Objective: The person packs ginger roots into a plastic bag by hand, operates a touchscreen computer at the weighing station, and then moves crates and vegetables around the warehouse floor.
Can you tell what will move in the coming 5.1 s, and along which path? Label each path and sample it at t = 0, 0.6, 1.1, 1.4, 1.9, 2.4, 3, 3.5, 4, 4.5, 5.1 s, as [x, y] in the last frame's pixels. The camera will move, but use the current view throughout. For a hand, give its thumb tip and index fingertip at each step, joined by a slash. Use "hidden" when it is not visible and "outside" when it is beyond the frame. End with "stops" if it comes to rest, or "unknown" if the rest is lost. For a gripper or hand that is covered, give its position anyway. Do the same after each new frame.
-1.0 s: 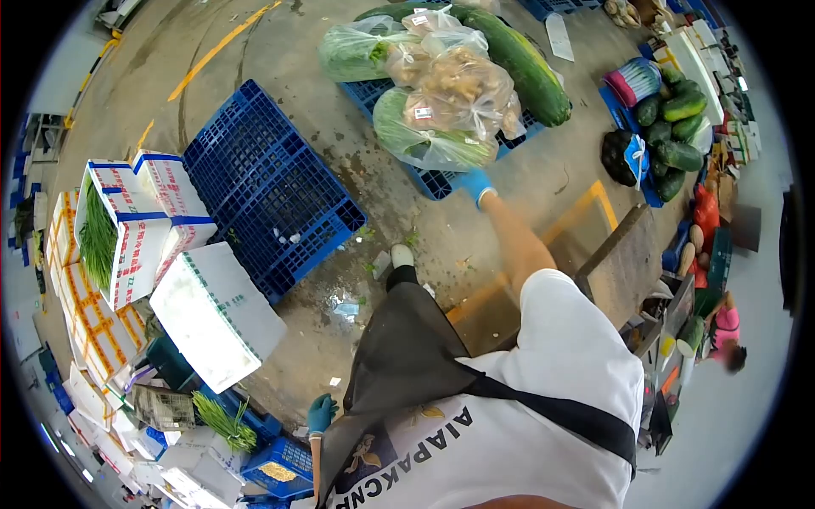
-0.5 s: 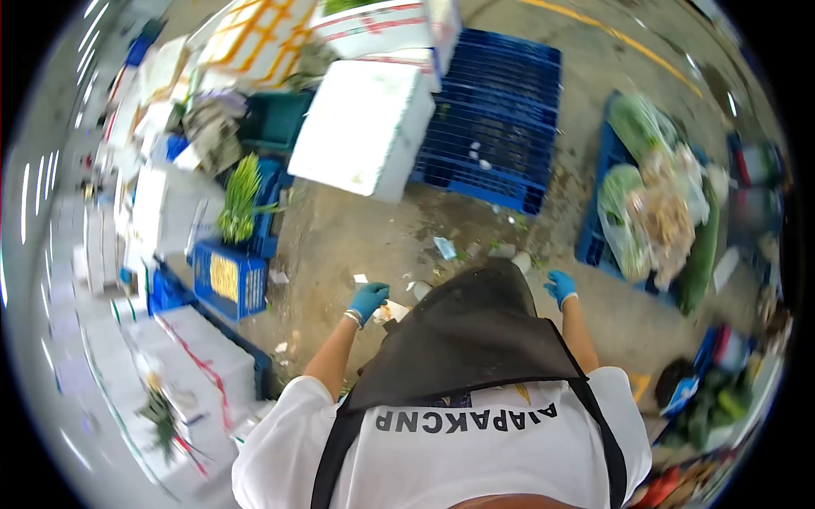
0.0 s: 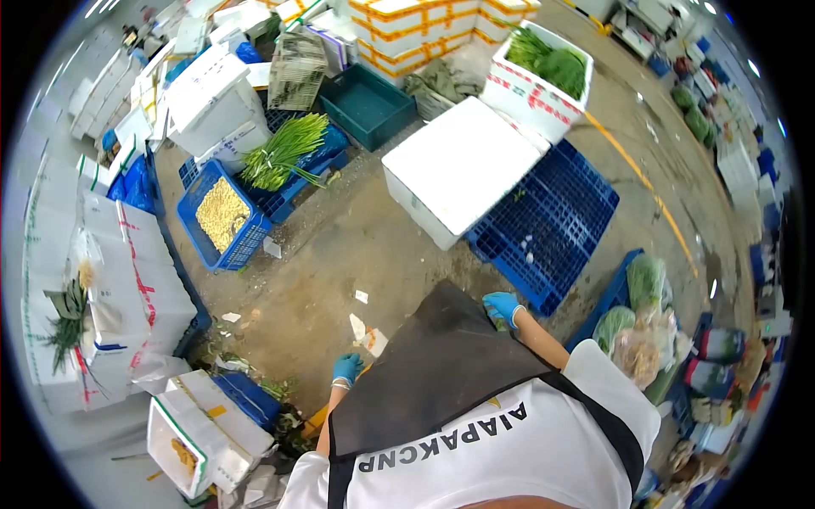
dark green plastic crate: [367, 104] [367, 104] [367, 104] [367, 104] [367, 104] [351, 83] [324, 35] outside outside [154, 30] hidden
left hand: [357, 353]/[360, 354] [296, 291]/[302, 293] [236, 140]/[237, 140] [219, 62]/[214, 57] [223, 83]/[217, 80] [224, 85]/[217, 79] [234, 73]/[217, 75] [204, 102]/[197, 103] [230, 187]/[230, 199] [250, 207]/[255, 214] [294, 190]/[300, 202]
right hand: [487, 299]/[484, 300] [409, 165]/[409, 170] [379, 146]/[378, 153] [381, 135]/[385, 137] [363, 124]/[364, 119] [355, 107]/[356, 109] [323, 20]/[329, 25] outside outside [222, 70]/[224, 73] [253, 116]/[253, 122]

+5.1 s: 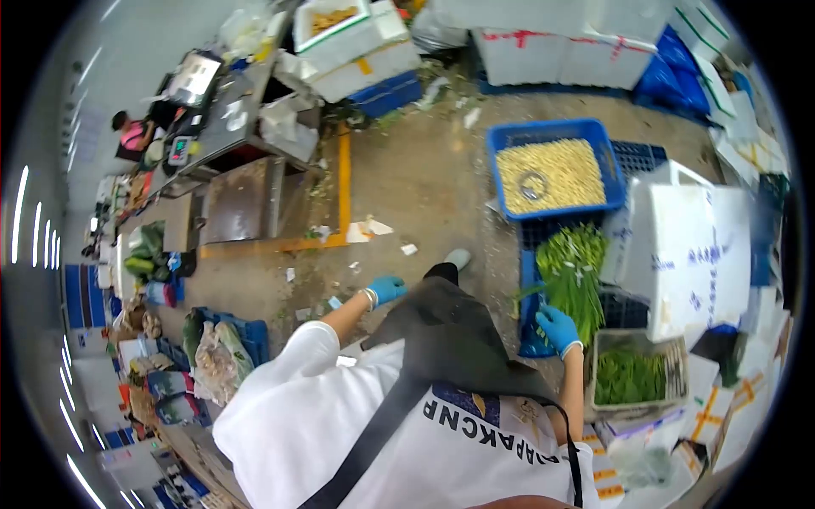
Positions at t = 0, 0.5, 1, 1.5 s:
left hand: [406, 291]/[402, 285] [306, 241]/[309, 246] [279, 180]/[275, 182] [229, 122]/[210, 121]
right hand: [538, 316]/[542, 306] [396, 202]/[407, 194] [311, 118]/[319, 115] [239, 88]/[244, 80]

